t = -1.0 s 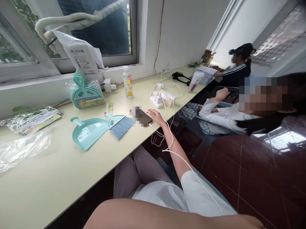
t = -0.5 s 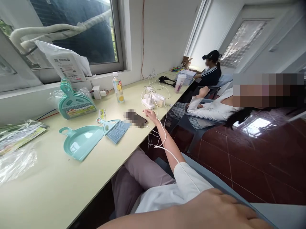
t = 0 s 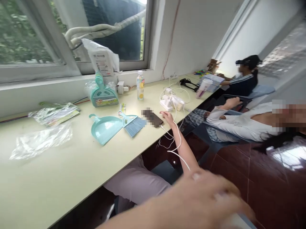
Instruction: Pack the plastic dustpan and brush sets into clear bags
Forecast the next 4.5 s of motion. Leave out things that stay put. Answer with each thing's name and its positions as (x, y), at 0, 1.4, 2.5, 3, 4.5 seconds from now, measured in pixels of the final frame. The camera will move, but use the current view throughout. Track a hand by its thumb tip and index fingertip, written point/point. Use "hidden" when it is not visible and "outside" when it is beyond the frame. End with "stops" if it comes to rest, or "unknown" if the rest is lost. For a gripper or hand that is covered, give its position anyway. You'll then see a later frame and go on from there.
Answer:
teal dustpan: (106, 128) (104, 131) (105, 122) (93, 119) (105, 116)
teal brush with blue bristles: (132, 124) (108, 132) (106, 123) (95, 119) (104, 115)
colorful paper label: (123, 108) (123, 108) (122, 112) (121, 108) (110, 117)
clear plastic bag: (42, 141) (42, 141) (42, 141) (42, 141) (35, 145)
right hand: (162, 112)/(160, 113) (108, 120)/(108, 117) (123, 109)/(119, 108) (121, 109)/(118, 109) (111, 118)/(112, 115)

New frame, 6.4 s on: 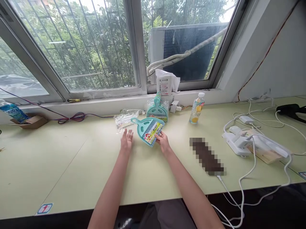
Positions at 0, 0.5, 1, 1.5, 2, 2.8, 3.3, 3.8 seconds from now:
teal dustpan: (150, 130) (146, 131) (149, 131) (152, 130) (153, 129) (156, 126) (153, 125) (156, 125)
teal brush with blue bristles: (149, 130) (146, 130) (149, 130) (151, 129) (153, 128) (155, 125) stops
colorful paper label: (153, 133) (152, 133) (154, 133) (156, 132) (157, 132) (161, 130) stops
clear plastic bag: (128, 122) (130, 122) (132, 122) (136, 122) (142, 122) (152, 119) (152, 120) (155, 121)
left hand: (128, 129)/(123, 129) (133, 132)/(133, 125) (141, 131)/(142, 128) (142, 130)/(146, 131) (153, 136)/(154, 134) (153, 133)/(154, 132) (152, 135)/(140, 128) (155, 135)/(143, 127)
right hand: (154, 134)/(155, 131) (153, 134)/(155, 130) (154, 134)/(155, 132) (156, 133)/(157, 131) (157, 133)/(159, 130) (159, 132)/(161, 129) (158, 132)/(159, 129) (162, 128)/(162, 129)

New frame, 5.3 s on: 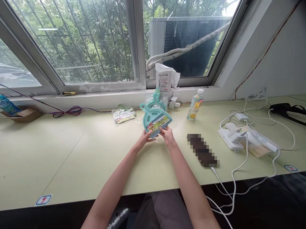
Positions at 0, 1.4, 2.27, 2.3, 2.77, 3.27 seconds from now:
teal dustpan: (156, 121) (148, 122) (153, 126) (153, 125) (155, 112) (156, 108)
teal brush with blue bristles: (155, 120) (147, 121) (153, 126) (153, 124) (155, 113) (156, 108)
colorful paper label: (159, 124) (151, 127) (153, 131) (154, 129) (154, 121) (155, 115)
clear plastic bag: (154, 121) (151, 127) (153, 128) (153, 126) (155, 114) (156, 108)
left hand: (153, 130)/(152, 126) (144, 129)/(141, 124) (147, 132)/(147, 128) (148, 134)/(147, 127) (145, 122)/(144, 121) (149, 115)/(145, 112)
right hand: (158, 127)/(161, 125) (161, 128)/(160, 124) (162, 128)/(164, 122) (162, 128)/(164, 122) (164, 120)/(164, 116) (164, 116)/(171, 109)

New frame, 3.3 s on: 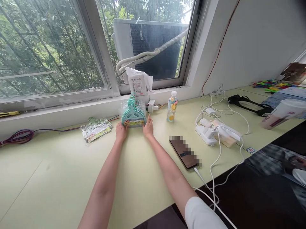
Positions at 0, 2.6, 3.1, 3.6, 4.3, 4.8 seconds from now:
right hand: (143, 123)/(150, 114) (187, 140)/(182, 139) (186, 140)/(180, 139) (186, 141)/(180, 137) (187, 144)/(183, 134) (186, 142)/(184, 134)

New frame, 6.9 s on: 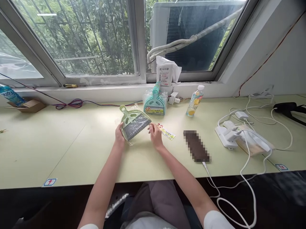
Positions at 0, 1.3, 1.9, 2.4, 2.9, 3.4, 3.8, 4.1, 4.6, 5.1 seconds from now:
light green dustpan: (134, 123) (149, 121) (149, 128) (132, 127) (132, 135) (153, 140) (155, 138) (154, 139) (155, 132) (134, 121)
green brush with gray bristles: (135, 124) (150, 122) (148, 130) (157, 133) (163, 136) (156, 140) (158, 139) (156, 139) (155, 134) (135, 122)
colorful paper label: (166, 132) (170, 130) (170, 130) (170, 130) (170, 130) (170, 130) (170, 130) (170, 130) (170, 130) (155, 126)
clear plastic bag: (134, 125) (110, 116) stops
left hand: (123, 122)/(126, 121) (115, 121)/(118, 122) (145, 131)/(143, 123) (121, 122)/(124, 123) (126, 127)/(126, 127) (144, 133)/(143, 139) (141, 131)/(146, 127) (141, 133)/(145, 132) (147, 128)/(148, 125) (132, 124)/(130, 120)
right hand: (151, 125)/(150, 124) (155, 124)/(158, 123) (148, 127)/(149, 124) (155, 125)/(157, 127) (158, 131)/(160, 130) (152, 132)/(154, 131) (151, 132)/(152, 132) (148, 134)/(149, 134) (151, 126)/(152, 126) (160, 130)/(154, 128)

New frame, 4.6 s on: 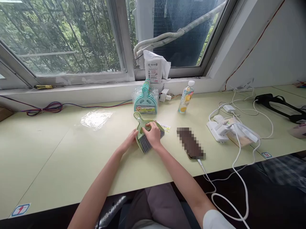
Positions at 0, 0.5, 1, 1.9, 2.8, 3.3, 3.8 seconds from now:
light green dustpan: (148, 134) (124, 123) (132, 127) (136, 125) (142, 124) (135, 129) (137, 127)
green brush with gray bristles: (148, 135) (126, 124) (134, 127) (136, 124) (142, 124) (135, 129) (137, 126)
colorful paper label: (165, 127) (149, 129) (151, 123) (140, 127) (146, 126) (140, 130) (141, 129)
clear plastic bag: (96, 119) (96, 119) (96, 119) (96, 119) (119, 130) (113, 132) (119, 118)
left hand: (139, 130)/(140, 126) (122, 127)/(119, 123) (130, 128)/(127, 124) (132, 127)/(131, 123) (115, 130)/(117, 128) (112, 128)/(112, 130) (119, 127)/(121, 125)
right hand: (143, 127)/(145, 127) (153, 130)/(146, 128) (152, 121)/(152, 119) (141, 129)/(144, 125) (147, 127)/(149, 123) (143, 131)/(144, 126) (142, 130)/(145, 125)

